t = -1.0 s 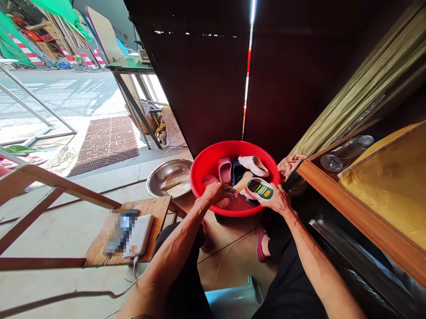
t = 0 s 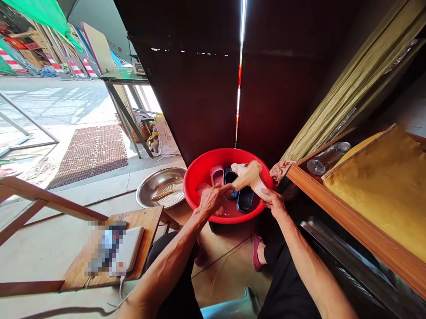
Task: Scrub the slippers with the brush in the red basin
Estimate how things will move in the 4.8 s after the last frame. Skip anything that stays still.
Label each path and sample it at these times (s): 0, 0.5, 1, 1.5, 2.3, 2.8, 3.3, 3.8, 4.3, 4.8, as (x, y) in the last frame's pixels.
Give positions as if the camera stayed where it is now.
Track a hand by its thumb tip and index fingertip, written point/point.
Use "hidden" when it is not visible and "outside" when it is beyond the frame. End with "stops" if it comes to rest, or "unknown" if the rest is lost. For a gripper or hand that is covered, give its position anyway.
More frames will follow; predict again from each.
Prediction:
wooden scrub brush: (244, 179) (242, 181) (236, 176) (225, 179) (224, 180) (233, 175) (246, 182) (262, 194) (236, 178) (251, 197)
white slipper with green insole: (260, 187) (258, 185) (257, 182) (248, 188) (250, 185) (252, 187) (263, 184) (261, 181) (250, 186) (249, 185)
left hand: (231, 192)/(231, 187) (226, 189)/(227, 185) (222, 187)/(224, 183) (219, 185)/(218, 187) (221, 187)/(219, 194) (228, 187)/(227, 188) (236, 193)/(235, 192) (245, 205)/(245, 201) (228, 192)/(228, 188) (238, 205)/(241, 204)
right hand: (263, 190)/(263, 190) (259, 193)/(265, 184) (258, 196)/(268, 182) (256, 202)/(260, 184) (257, 199)/(267, 183) (253, 201)/(267, 184) (260, 195)/(273, 185) (263, 194)/(273, 185) (259, 201)/(265, 180) (257, 198)/(272, 178)

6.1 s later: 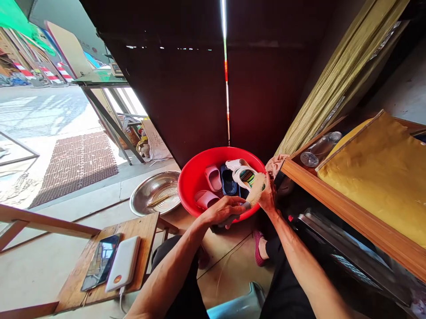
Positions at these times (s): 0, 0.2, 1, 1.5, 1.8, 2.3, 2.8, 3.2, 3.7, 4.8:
wooden scrub brush: (254, 195) (243, 177) (246, 186) (247, 188) (223, 168) (232, 171) (237, 167) (232, 174) (245, 177) (264, 192)
white slipper with green insole: (248, 179) (253, 181) (251, 174) (249, 175) (250, 177) (254, 180) (251, 183) (256, 179) (260, 177) (261, 179)
left hand: (248, 207)/(248, 205) (231, 198)/(235, 190) (231, 198)/(234, 191) (229, 196)/(232, 191) (219, 183)/(219, 179) (226, 183)/(226, 179) (227, 183)/(228, 177) (225, 187)/(225, 185) (232, 193)/(233, 186) (250, 209)/(251, 200)
right hand: (254, 188)/(266, 173) (253, 189)/(263, 177) (264, 186)/(265, 186) (263, 188)/(265, 186) (264, 187)/(264, 186) (271, 181)/(253, 192) (267, 184)/(251, 195) (271, 183)/(254, 190) (273, 182)/(256, 187) (275, 181)/(261, 188)

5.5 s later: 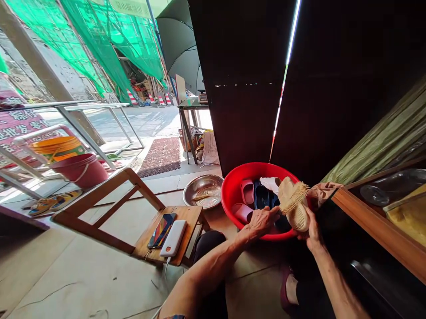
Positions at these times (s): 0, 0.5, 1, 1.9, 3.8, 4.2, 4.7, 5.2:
wooden scrub brush: (290, 202) (282, 208) (282, 211) (274, 217) (288, 190) (298, 199) (273, 180) (302, 207)
white slipper with green insole: (293, 206) (299, 210) (297, 210) (288, 217) hidden hidden (288, 193) (291, 190)
left hand: (278, 216)/(278, 211) (271, 219)/(271, 218) (270, 219)/(270, 218) (262, 225)/(261, 220) (272, 208)/(271, 202) (278, 217)/(279, 208) (270, 194)/(269, 190) (280, 219)/(283, 212)
right hand: (306, 207)/(295, 215) (297, 221)/(318, 209) (299, 222)/(310, 213) (300, 216)/(304, 218) unknown

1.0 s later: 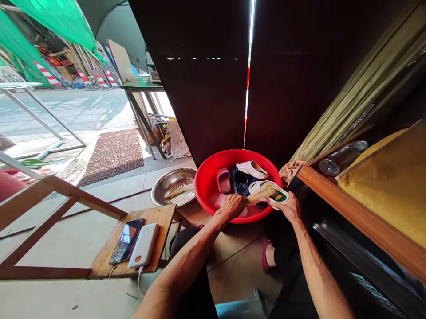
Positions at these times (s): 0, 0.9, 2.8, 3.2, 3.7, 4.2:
wooden scrub brush: (256, 196) (249, 203) (260, 175) (270, 182) (246, 166) (274, 189)
white slipper with green insole: (270, 191) (262, 200) hidden hidden (261, 178) (264, 174)
left hand: (246, 205)/(246, 204) (238, 213)/(237, 208) (246, 195)/(246, 189) (253, 202)/(253, 193) (244, 181)/(243, 178) (255, 204)/(257, 196)

